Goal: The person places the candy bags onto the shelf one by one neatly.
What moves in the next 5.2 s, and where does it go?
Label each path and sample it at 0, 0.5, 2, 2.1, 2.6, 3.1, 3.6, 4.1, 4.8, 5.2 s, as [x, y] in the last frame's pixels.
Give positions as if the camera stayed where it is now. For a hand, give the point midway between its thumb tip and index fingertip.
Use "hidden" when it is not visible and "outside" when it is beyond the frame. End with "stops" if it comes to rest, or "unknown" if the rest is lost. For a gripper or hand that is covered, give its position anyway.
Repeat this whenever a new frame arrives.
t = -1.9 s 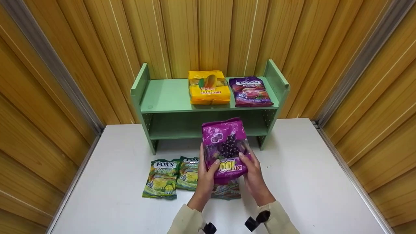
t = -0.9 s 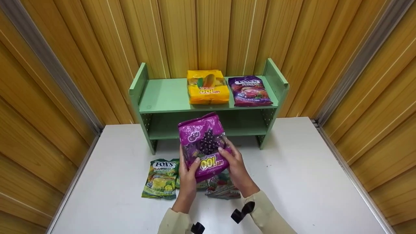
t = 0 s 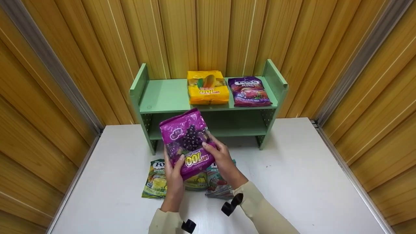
purple Lot 100 grape candy bag: [187, 143] [179, 139] [169, 116] [169, 115] [170, 110] [167, 103] [165, 101] [164, 99] [164, 94] [164, 92]
left hand: [176, 151] [167, 148] [159, 122] [159, 120] [158, 112] [151, 109] [149, 108] [150, 107] [151, 103] [151, 101]
right hand: [209, 139] [203, 137] [192, 124] [192, 124] [190, 119] [191, 114] [185, 115] [183, 113] [183, 107] [182, 106]

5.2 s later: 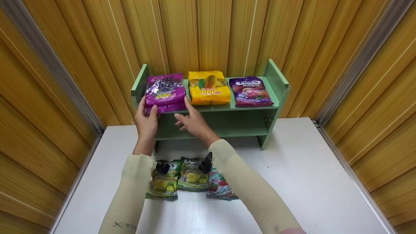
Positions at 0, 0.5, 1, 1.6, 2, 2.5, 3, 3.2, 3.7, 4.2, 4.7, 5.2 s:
teal Fox's mint candy bag: [219, 184] [219, 184] [219, 184] [219, 184] [219, 184] [219, 184] [219, 184] [219, 184] [219, 184] [219, 184] [217, 174] [219, 175]
left hand: [153, 102] [154, 103] [160, 110] [175, 125] [182, 135] [193, 147] [199, 156] [201, 159] [204, 165] [210, 173] [213, 177] [215, 179]
right hand: [184, 106] [186, 110] [192, 114] [207, 129] [218, 135] [229, 144] [235, 151] [238, 154] [242, 163] [242, 169] [241, 171] [240, 173]

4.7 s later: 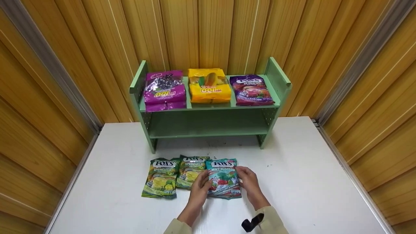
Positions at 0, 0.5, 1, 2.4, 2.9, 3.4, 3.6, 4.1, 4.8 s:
teal Fox's mint candy bag: [223, 178] [225, 179] [225, 178] [223, 150] [224, 142] [226, 138] [226, 138] [226, 137] [233, 134]
left hand: [213, 176] [214, 178] [215, 178] [213, 154] [214, 145] [216, 146] [217, 147] [216, 148] [224, 144]
right hand: [240, 170] [239, 172] [236, 175] [240, 160] [240, 150] [243, 146] [246, 146] [246, 148] [251, 144]

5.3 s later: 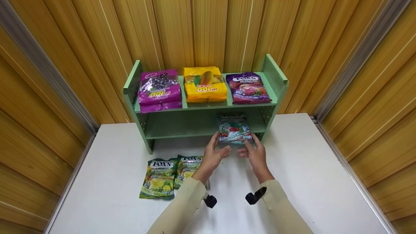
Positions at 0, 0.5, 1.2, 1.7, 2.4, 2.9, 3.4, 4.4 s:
teal Fox's mint candy bag: [233, 130] [237, 128] [240, 125] [240, 125] [241, 121] stops
green Fox's Spring Tea candy bag: [187, 170] [187, 170] [187, 170] [187, 170] [187, 170] [187, 170] [187, 170] [198, 179]
left hand: [228, 141] [231, 137] [234, 133] [233, 133] [213, 142] [196, 153] [190, 165] [186, 169]
right hand: [253, 139] [256, 134] [257, 130] [257, 130] [249, 140] [237, 154] [223, 166] [210, 173]

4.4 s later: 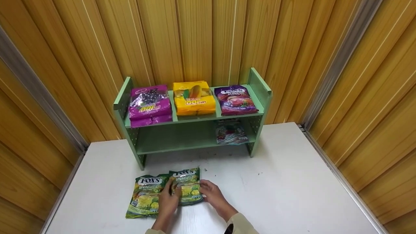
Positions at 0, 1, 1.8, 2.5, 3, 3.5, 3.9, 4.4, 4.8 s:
green Fox's Spring Tea candy bag: [187, 186] [189, 184] [192, 172] [191, 166] [190, 153] [194, 147] [194, 145] stops
left hand: [179, 184] [182, 185] [185, 177] [185, 174] [184, 161] [187, 154] [187, 151] [187, 152] [188, 156]
right hand: [203, 186] [204, 184] [211, 175] [212, 168] [213, 160] [214, 155] stops

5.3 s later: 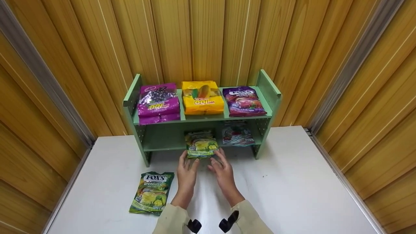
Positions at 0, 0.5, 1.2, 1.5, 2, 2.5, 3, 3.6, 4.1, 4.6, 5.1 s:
green Fox's Spring Tea candy bag: [202, 144] [202, 140] [201, 137] stops
left hand: [195, 157] [194, 154] [193, 150] [193, 150] [193, 149] [185, 153] [173, 161] [156, 171] [144, 180] [138, 189] [136, 192]
right hand: [217, 157] [214, 155] [213, 151] [214, 149] [213, 148] [222, 149] [215, 161] [199, 173] [185, 181] [172, 191] [165, 198]

